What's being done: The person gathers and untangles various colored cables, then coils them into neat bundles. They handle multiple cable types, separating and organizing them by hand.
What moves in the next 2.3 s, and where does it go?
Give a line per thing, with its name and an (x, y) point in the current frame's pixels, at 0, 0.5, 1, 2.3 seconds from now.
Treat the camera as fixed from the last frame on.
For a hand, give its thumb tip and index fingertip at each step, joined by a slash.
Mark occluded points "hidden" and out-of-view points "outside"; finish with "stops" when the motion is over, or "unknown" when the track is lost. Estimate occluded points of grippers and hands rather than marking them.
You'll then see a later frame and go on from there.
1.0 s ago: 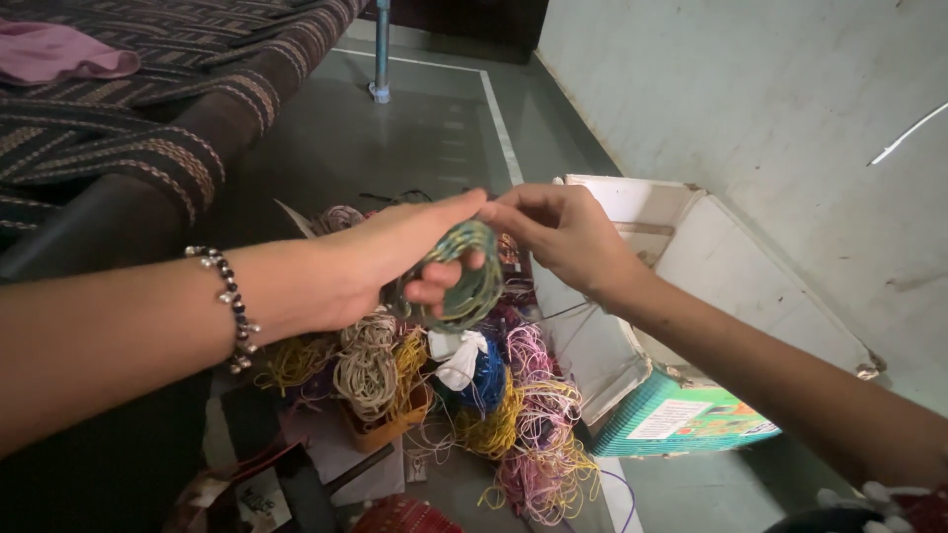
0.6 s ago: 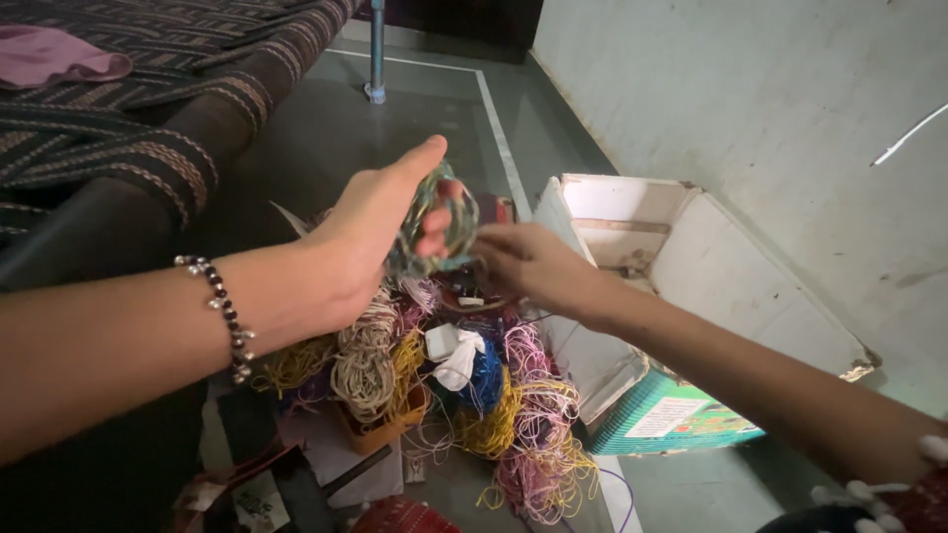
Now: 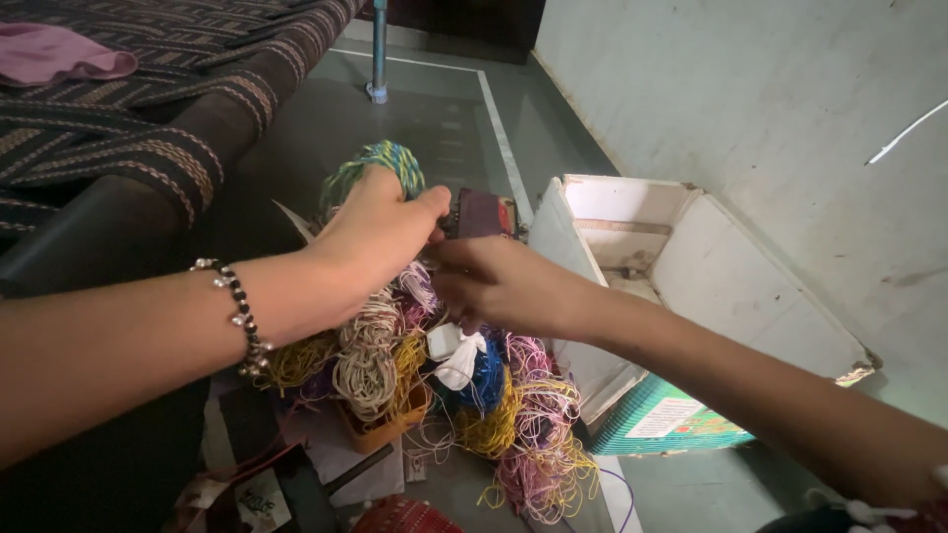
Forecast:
coiled green and yellow cable bundle: (373, 181) (375, 193) (417, 265) (437, 250)
left hand: (443, 189)/(423, 212) (449, 217)/(415, 243) (447, 227)/(462, 261) (465, 235)/(467, 228)
right hand: (440, 287)/(429, 288) (446, 272)/(436, 282) (468, 242)/(460, 234) (417, 265)/(443, 246)

